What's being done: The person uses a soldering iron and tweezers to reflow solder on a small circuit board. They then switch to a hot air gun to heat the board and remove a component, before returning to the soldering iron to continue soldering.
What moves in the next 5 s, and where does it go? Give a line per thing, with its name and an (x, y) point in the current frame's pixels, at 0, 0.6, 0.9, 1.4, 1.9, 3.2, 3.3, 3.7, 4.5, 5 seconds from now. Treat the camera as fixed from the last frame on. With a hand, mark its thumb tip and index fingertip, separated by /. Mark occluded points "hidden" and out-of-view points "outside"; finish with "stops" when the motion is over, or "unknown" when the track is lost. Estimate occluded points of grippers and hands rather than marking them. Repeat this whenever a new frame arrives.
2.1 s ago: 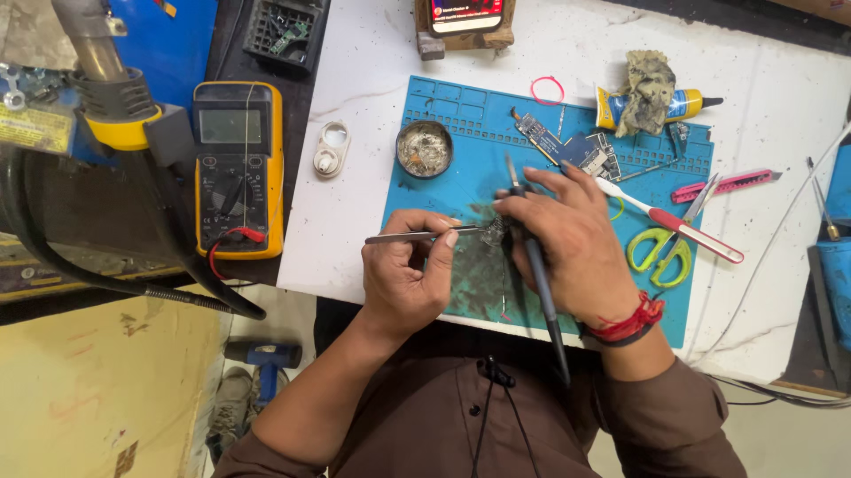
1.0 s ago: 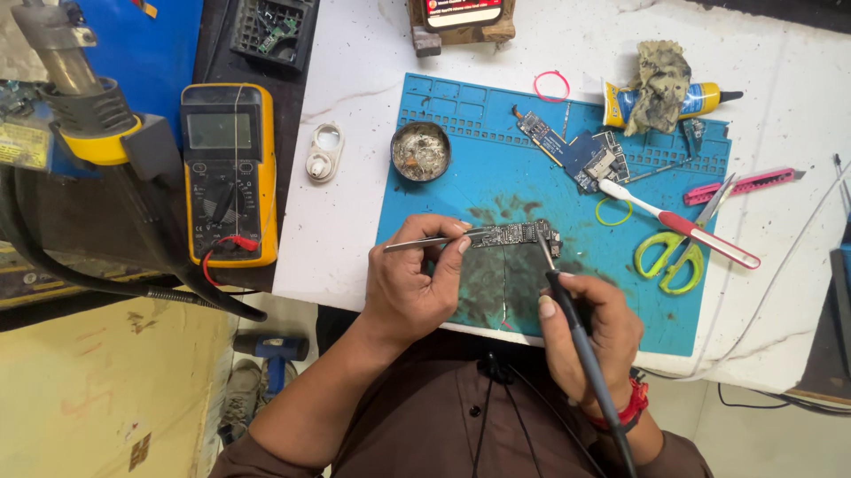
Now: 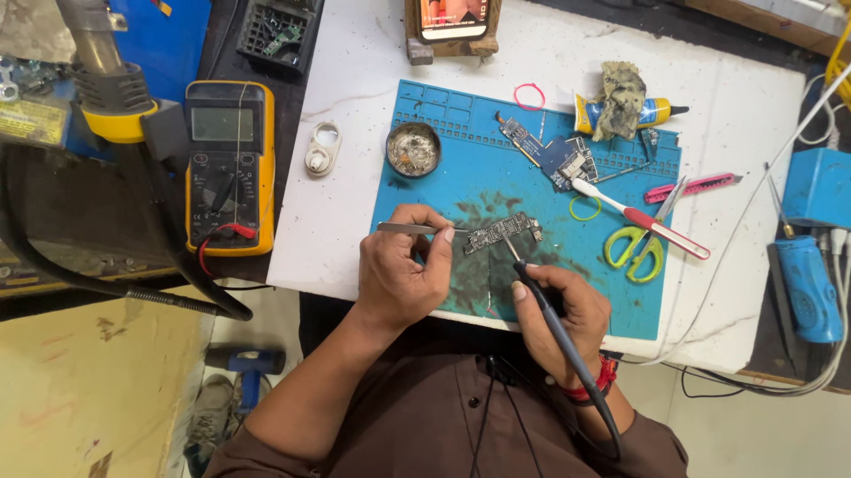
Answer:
metal tweezers: (425, 230) (432, 241) (434, 242) stops
left hand: (446, 229)/(442, 226) (457, 247)/(449, 240) (458, 246)/(451, 238) (460, 241)/(453, 232) (461, 240)/(457, 233) stops

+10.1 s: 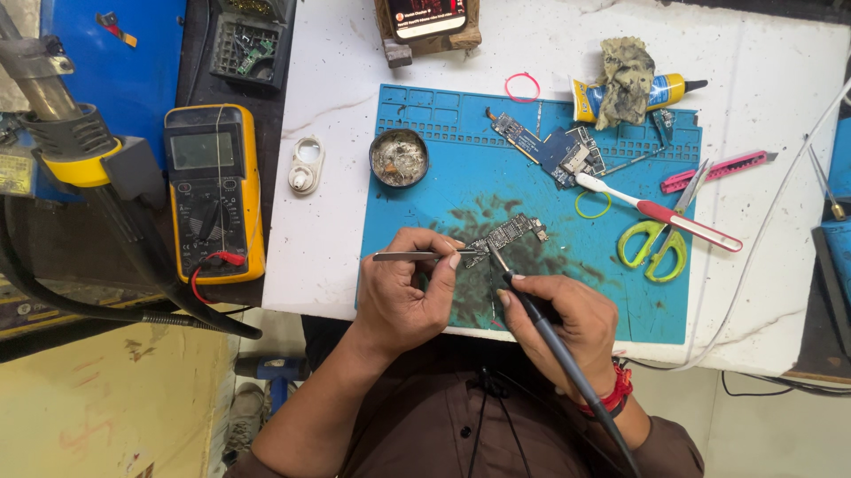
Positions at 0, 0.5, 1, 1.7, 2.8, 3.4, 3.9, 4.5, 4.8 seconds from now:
soldering iron: (544, 327) (546, 325) (547, 324) (547, 324) (550, 335) (550, 341) (553, 340) (577, 364) (586, 382)
metal tweezers: (424, 255) (423, 255) (425, 255) (426, 255) (426, 256) (427, 256) (428, 257) (405, 257) (322, 317)
left hand: (454, 255)/(443, 249) (454, 254)/(445, 248) (456, 254)/(446, 250) (456, 254)/(445, 248) (455, 255)/(447, 248) (455, 255)/(447, 251) (456, 255)/(446, 251) (434, 258)/(422, 249) (340, 314)/(326, 300)
right hand: (505, 296)/(520, 281) (507, 293)/(521, 278) (509, 293)/(523, 276) (507, 294)/(521, 278) (513, 297)/(526, 284) (512, 299)/(526, 288) (516, 299)/(530, 288) (547, 311)/(560, 305) (480, 284)/(514, 284)

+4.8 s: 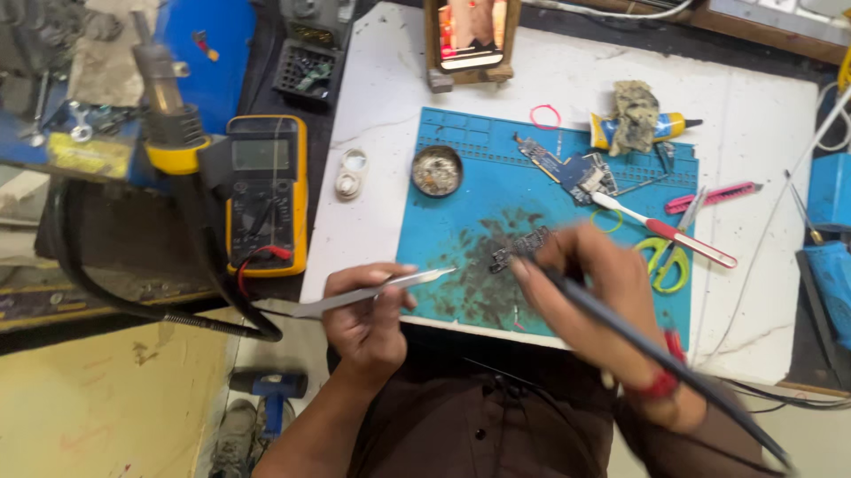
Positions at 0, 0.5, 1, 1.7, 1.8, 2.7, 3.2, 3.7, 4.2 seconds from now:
soldering iron: (625, 332) (433, 147) (287, 5) (226, 46) stops
metal tweezers: (375, 291) (291, 371) (342, 352) (494, 361) (507, 361) (614, 292) (607, 296) (588, 293) (566, 290)
black and yellow hot air gun: (177, 157) (177, 157) (177, 157) (177, 157) (177, 157) (177, 157) (183, 142) (493, 218) (594, 251)
left hand: (391, 289)/(379, 276) (310, 367)/(301, 349) (375, 343)/(363, 331) (517, 388)/(502, 326) (526, 420)/(505, 329) (426, 253)/(411, 225) (227, 238)/(201, 238) (419, 307)/(391, 281) (491, 456)/(475, 436)

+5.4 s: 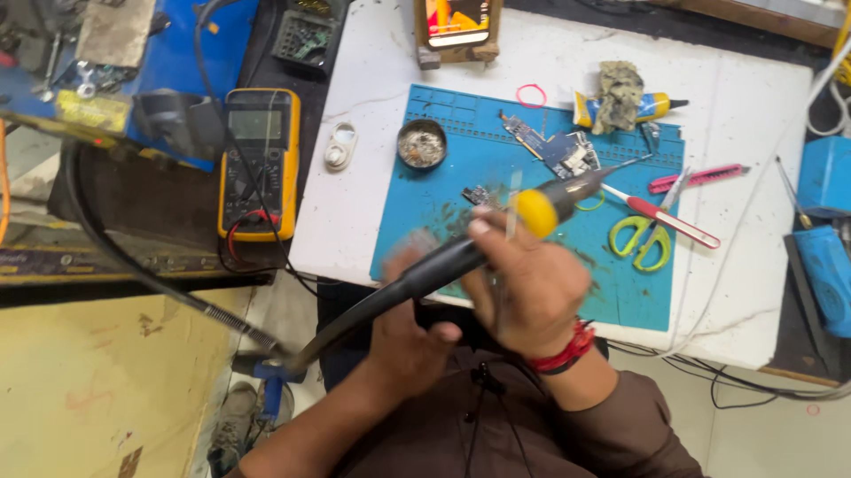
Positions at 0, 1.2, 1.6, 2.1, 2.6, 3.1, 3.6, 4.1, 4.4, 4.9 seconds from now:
metal tweezers: (507, 252) (587, 255) (576, 274) stops
black and yellow hot air gun: (533, 214) (477, 142) (483, 146) stops
left hand: (463, 329)/(425, 246) (481, 48)/(466, 76) (490, 71)/(466, 100) (496, 77)/(473, 106) stops
right hand: (465, 259)/(480, 226) (566, 239)/(578, 215) (552, 261)/(564, 247) (545, 259)/(555, 248) stops

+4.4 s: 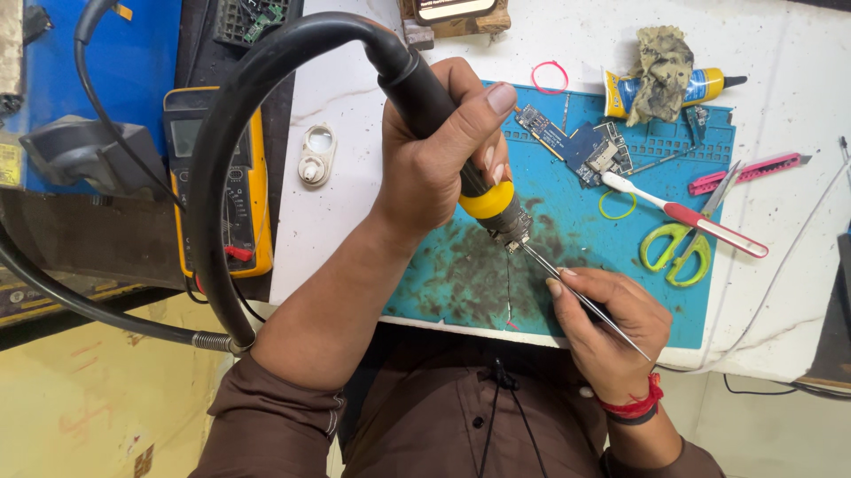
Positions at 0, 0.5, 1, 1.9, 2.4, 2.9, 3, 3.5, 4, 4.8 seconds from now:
black and yellow hot air gun: (487, 198) (486, 196) (486, 196) (486, 194) (486, 194) (487, 197) (487, 196) (500, 208) (512, 219) (505, 212)
left hand: (502, 96)/(472, 131) (501, 94)/(469, 129) (501, 93)/(470, 128) (501, 92)/(470, 126) (499, 93)/(471, 126) (502, 94)/(472, 127) (503, 96)/(472, 127) (517, 117)/(484, 149) (536, 149)/(493, 180) (526, 126)/(490, 153)

